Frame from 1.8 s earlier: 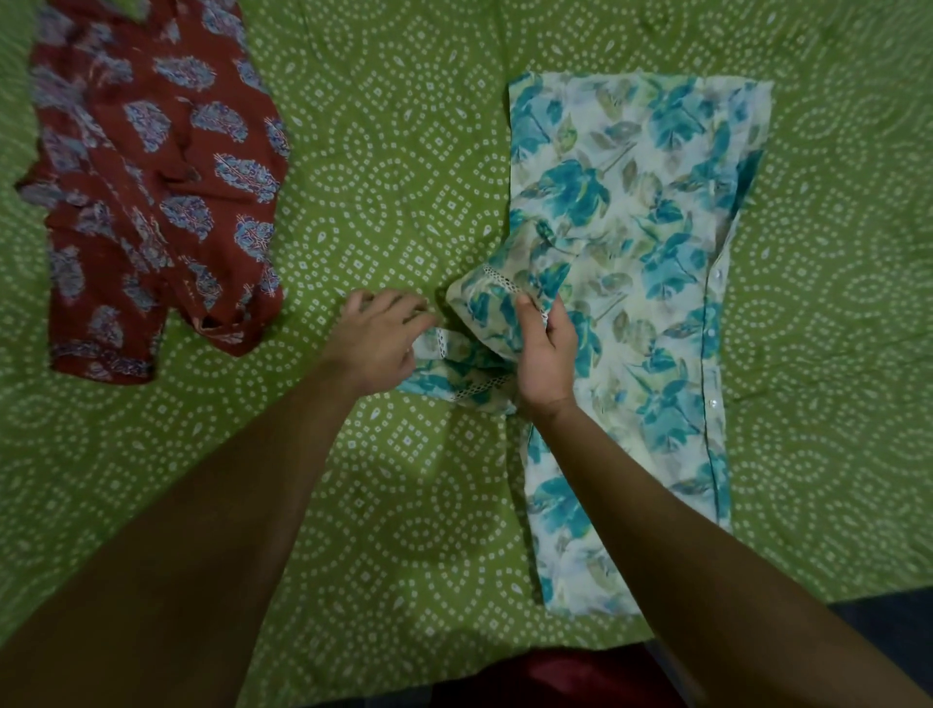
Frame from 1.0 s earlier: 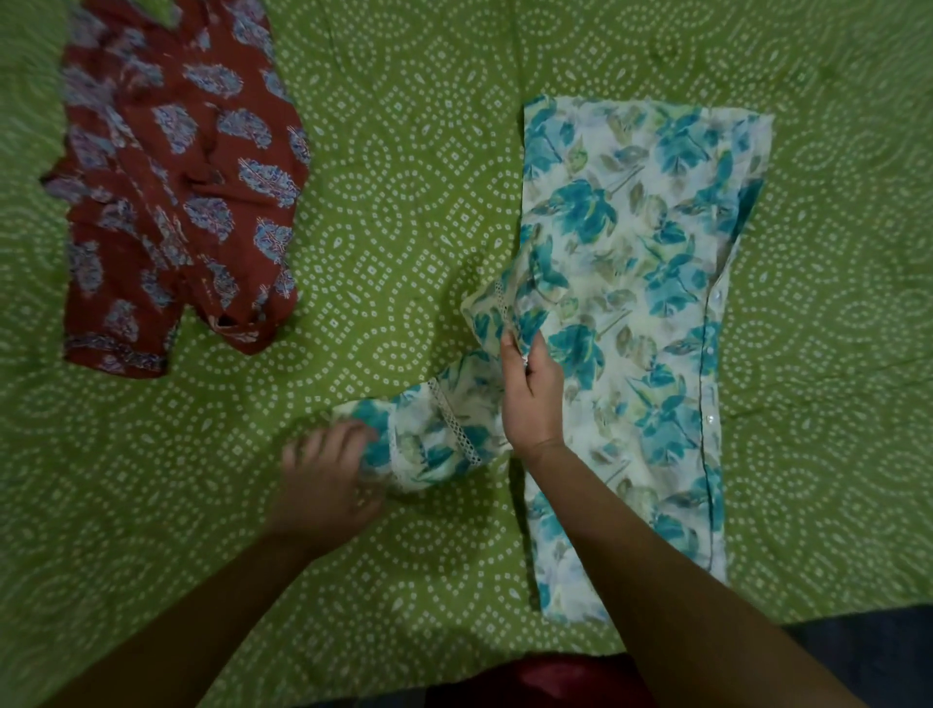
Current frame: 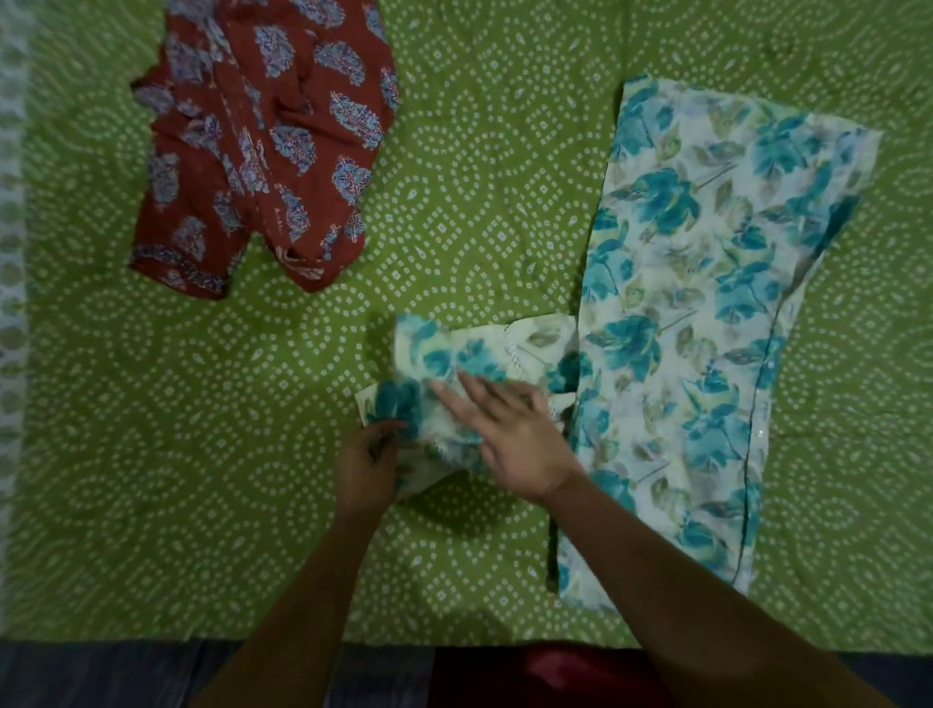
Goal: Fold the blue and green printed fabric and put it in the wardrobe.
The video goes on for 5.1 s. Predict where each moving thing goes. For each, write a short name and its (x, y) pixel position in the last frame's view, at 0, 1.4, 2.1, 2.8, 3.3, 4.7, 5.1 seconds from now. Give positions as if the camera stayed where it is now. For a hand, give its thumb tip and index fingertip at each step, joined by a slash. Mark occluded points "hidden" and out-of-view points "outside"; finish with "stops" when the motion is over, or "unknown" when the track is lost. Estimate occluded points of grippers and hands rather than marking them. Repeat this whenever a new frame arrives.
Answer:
white, blue and green floral garment: (678, 336) (684, 343) (689, 349) (676, 336) (704, 278) (701, 305) (712, 265)
left hand: (394, 428)/(404, 428) (422, 419)/(407, 380) (662, 441)/(627, 375) (580, 476)/(629, 453) (638, 286)/(639, 319) (640, 311)/(626, 321) (636, 211)/(645, 250)
right hand: (480, 436)/(441, 384) (604, 396)/(608, 403) (719, 449)/(715, 466) (746, 496)/(697, 466) (753, 330)/(717, 338) (756, 375)/(738, 364) (773, 298)/(744, 311)

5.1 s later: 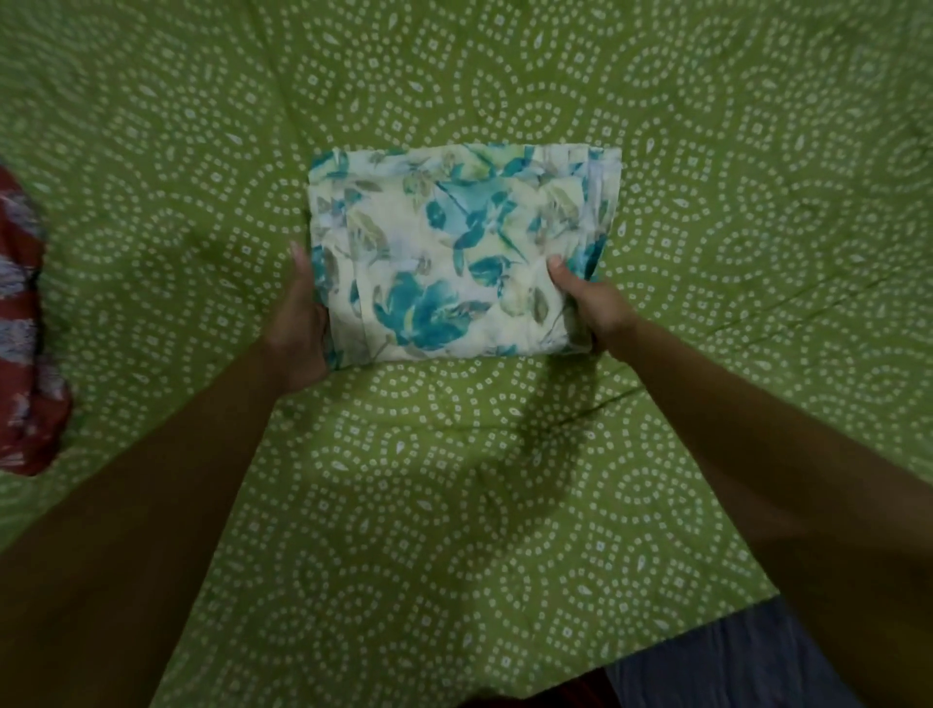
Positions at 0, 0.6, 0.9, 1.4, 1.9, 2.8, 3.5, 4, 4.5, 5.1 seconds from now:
white, blue and green floral garment: (459, 255) (459, 321) (466, 314) (466, 314) (470, 309) hidden hidden hidden hidden hidden
left hand: (322, 246)/(384, 269) (386, 269)/(367, 269) (369, 264)/(314, 217) (452, 204)/(421, 161) (378, 357)/(318, 318) outside unknown
right hand: (543, 262)/(534, 281) (535, 266)/(554, 255) (559, 235)/(600, 204) (477, 212)/(510, 172) (578, 317)/(630, 317) unknown

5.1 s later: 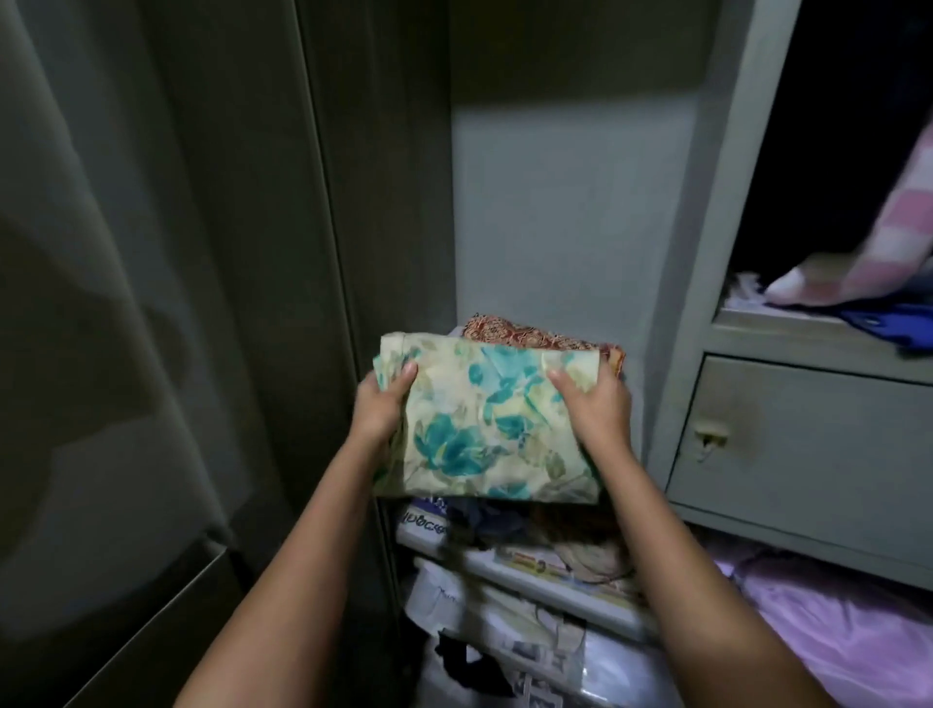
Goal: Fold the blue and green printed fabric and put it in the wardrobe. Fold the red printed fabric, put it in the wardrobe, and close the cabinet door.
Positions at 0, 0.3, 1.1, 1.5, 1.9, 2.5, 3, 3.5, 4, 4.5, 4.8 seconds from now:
white, blue and green floral garment: (491, 419) (512, 305) (523, 354) (524, 344) (492, 365) (492, 365) (492, 365) hidden hidden hidden hidden
left hand: (420, 359)/(420, 361) (461, 250)/(459, 258) (539, 341)/(520, 316) (512, 284)/(484, 292) (485, 279)/(482, 301) (529, 345)/(555, 362) unknown
right hand: (556, 357)/(570, 361) (587, 252)/(610, 254) (546, 343)/(580, 336) (571, 311)/(598, 344) (570, 300)/(583, 327) (812, 444)/(854, 464) unknown

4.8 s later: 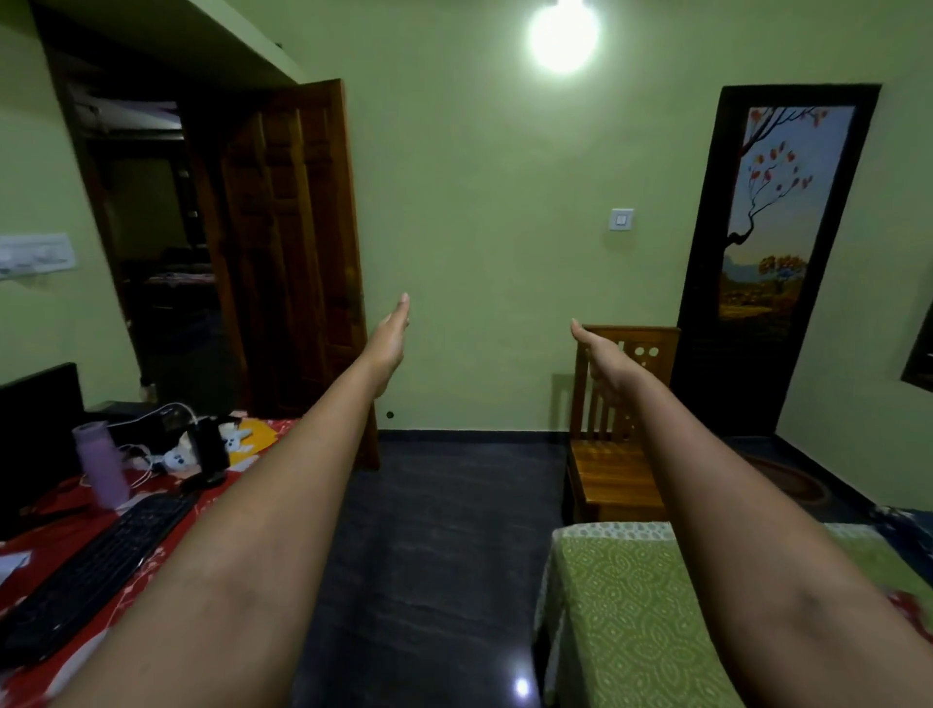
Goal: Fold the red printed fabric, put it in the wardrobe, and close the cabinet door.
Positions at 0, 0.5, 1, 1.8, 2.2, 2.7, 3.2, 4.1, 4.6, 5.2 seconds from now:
red paisley printed garment: (911, 609) (911, 609) (911, 609) (911, 609) (911, 609) (844, 596) (807, 492) (833, 433) (803, 446) (843, 473)
left hand: (408, 289)/(404, 298) (500, 266)/(497, 274) (686, 253)/(691, 266) (823, 404)/(825, 413) (749, 572)/(766, 577) (757, 574)/(761, 586) (840, 383)/(841, 381) (824, 339)/(837, 351) (864, 292)/(853, 317) (844, 369)/(854, 402)
right hand: (570, 318)/(578, 334) (610, 274)/(618, 289) (788, 284)/(806, 298) (890, 460)/(899, 488) (788, 605)/(803, 624) (772, 618)/(812, 616) (802, 462)/(838, 477) (881, 264)/(887, 275) (854, 322)/(838, 332) (886, 337)/(863, 349)

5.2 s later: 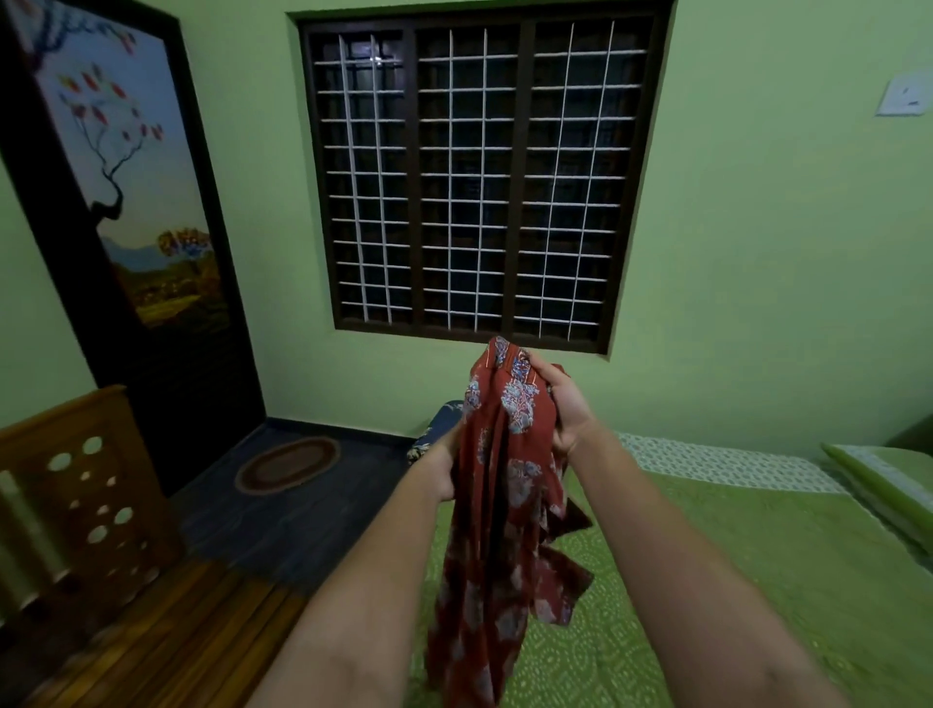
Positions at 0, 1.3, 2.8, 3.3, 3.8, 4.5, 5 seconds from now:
red paisley printed garment: (503, 511) (499, 523) (492, 497) (508, 423) (545, 426) (502, 436) (543, 546)
left hand: (477, 407)/(501, 440) (373, 367)/(377, 393) (383, 340)/(374, 344) (509, 208)/(510, 206) (537, 244)/(547, 237) (487, 293)/(484, 296) (525, 374)/(527, 374)
right hand: (522, 358)/(497, 378) (622, 405)/(607, 443) (651, 366)/(666, 381) (553, 199)/(562, 201) (536, 233)/(553, 235) (558, 393)/(602, 420) (685, 477)/(707, 465)

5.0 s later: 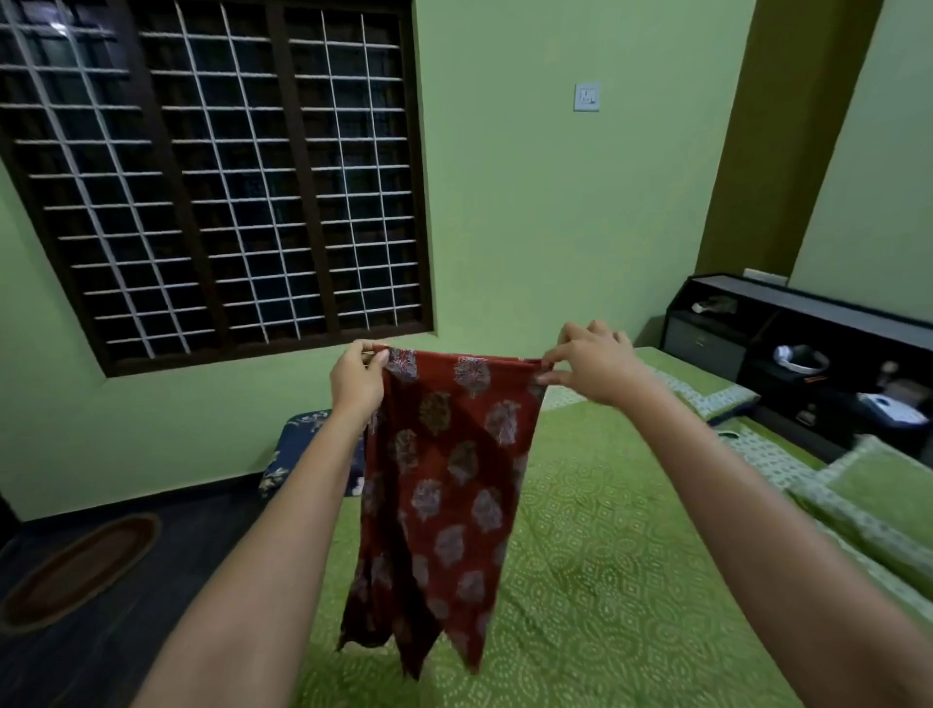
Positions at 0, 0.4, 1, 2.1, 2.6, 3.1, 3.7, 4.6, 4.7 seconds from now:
red paisley printed garment: (442, 496) (616, 557) (598, 509) (568, 544) (587, 589) (613, 650) (611, 654) (602, 634) (599, 638)
left hand: (388, 351)/(389, 351) (502, 418)/(502, 416) (537, 382)/(539, 382) (560, 665)/(559, 650) unknown
right hand: (534, 391)/(545, 380) (682, 425)/(706, 415) (650, 375)/(644, 375) (650, 653)/(646, 652) unknown

